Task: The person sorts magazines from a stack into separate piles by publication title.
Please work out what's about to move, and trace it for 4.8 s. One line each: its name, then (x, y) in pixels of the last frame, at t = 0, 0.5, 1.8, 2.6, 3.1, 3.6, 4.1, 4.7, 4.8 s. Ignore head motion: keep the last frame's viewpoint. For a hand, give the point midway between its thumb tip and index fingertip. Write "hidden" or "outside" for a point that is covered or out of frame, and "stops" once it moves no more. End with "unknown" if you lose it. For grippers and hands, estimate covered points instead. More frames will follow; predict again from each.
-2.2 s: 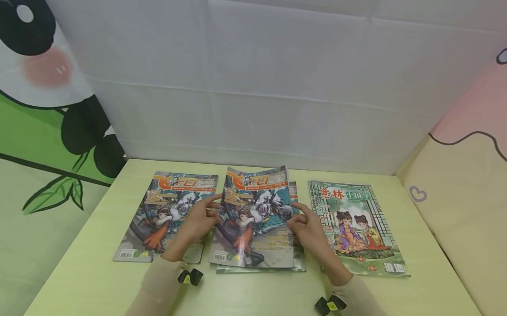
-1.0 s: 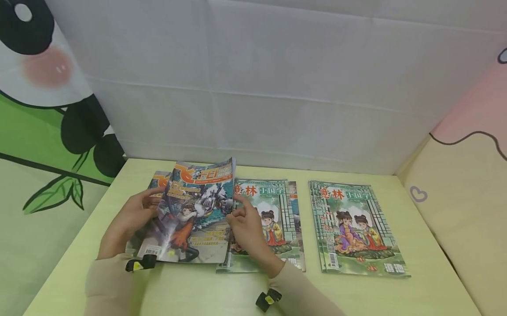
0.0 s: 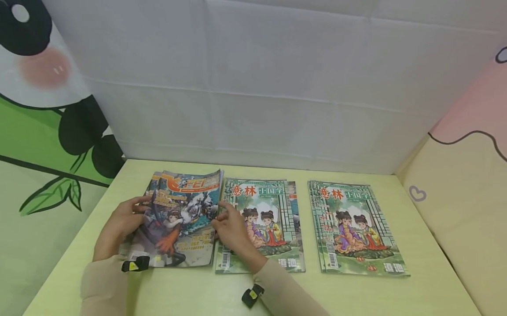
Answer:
left hand: (138, 208) (134, 209) (141, 201) (163, 194) (181, 191) (197, 194) (207, 199) (217, 209) (217, 210)
right hand: (208, 211) (207, 216) (204, 216) (226, 207) (254, 210) (282, 203) (288, 203) (289, 209) (290, 210)

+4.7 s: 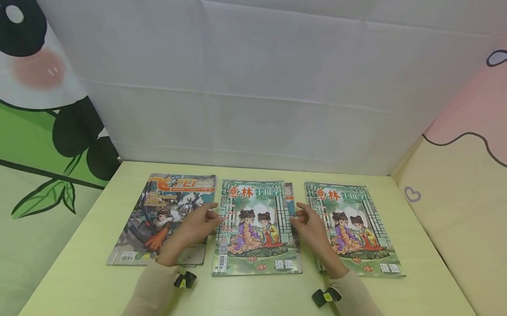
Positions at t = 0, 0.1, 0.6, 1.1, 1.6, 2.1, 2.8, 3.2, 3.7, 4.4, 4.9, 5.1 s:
green magazine with two girls on the cover: (254, 226) (254, 226) (255, 225) (263, 226) (267, 225) (268, 227) (275, 221) (291, 216) (316, 214) (345, 220) (356, 224) (357, 226)
left hand: (214, 210) (214, 211) (217, 221) (225, 215) (227, 218) (226, 220) (231, 214) (246, 210) (272, 208) (301, 217) (316, 221) (318, 223)
right hand: (286, 210) (287, 211) (287, 213) (287, 213) (293, 212) (293, 214) (300, 209) (316, 202) (341, 202) (363, 209) (376, 212) (379, 213)

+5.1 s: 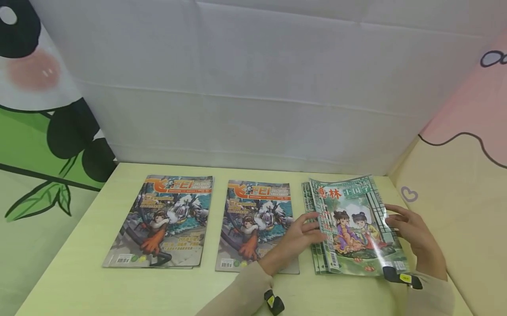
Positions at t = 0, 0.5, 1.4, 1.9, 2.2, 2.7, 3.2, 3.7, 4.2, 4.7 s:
left hand: (315, 223) (314, 225) (303, 225) (274, 214) (253, 206) (226, 193) (222, 198) (222, 202) (221, 203) (224, 209)
right hand: (375, 212) (376, 213) (375, 208) (355, 197) (338, 194) (312, 197) (290, 206) (287, 210) (290, 212) (286, 215)

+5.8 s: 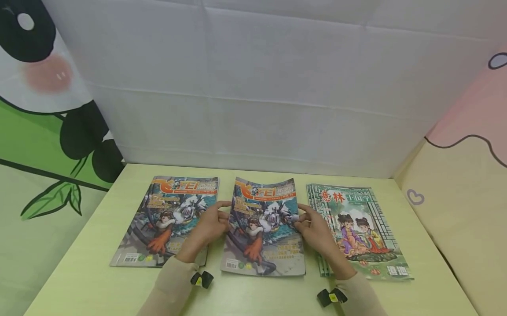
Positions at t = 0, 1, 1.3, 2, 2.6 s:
magazine with orange title and anime cover: (264, 226) (215, 221) (200, 219) (181, 220) (177, 223)
left hand: (223, 214) (181, 203) (166, 200) (143, 201) (138, 203)
right hand: (289, 213) (241, 206) (228, 205) (210, 208) (207, 213)

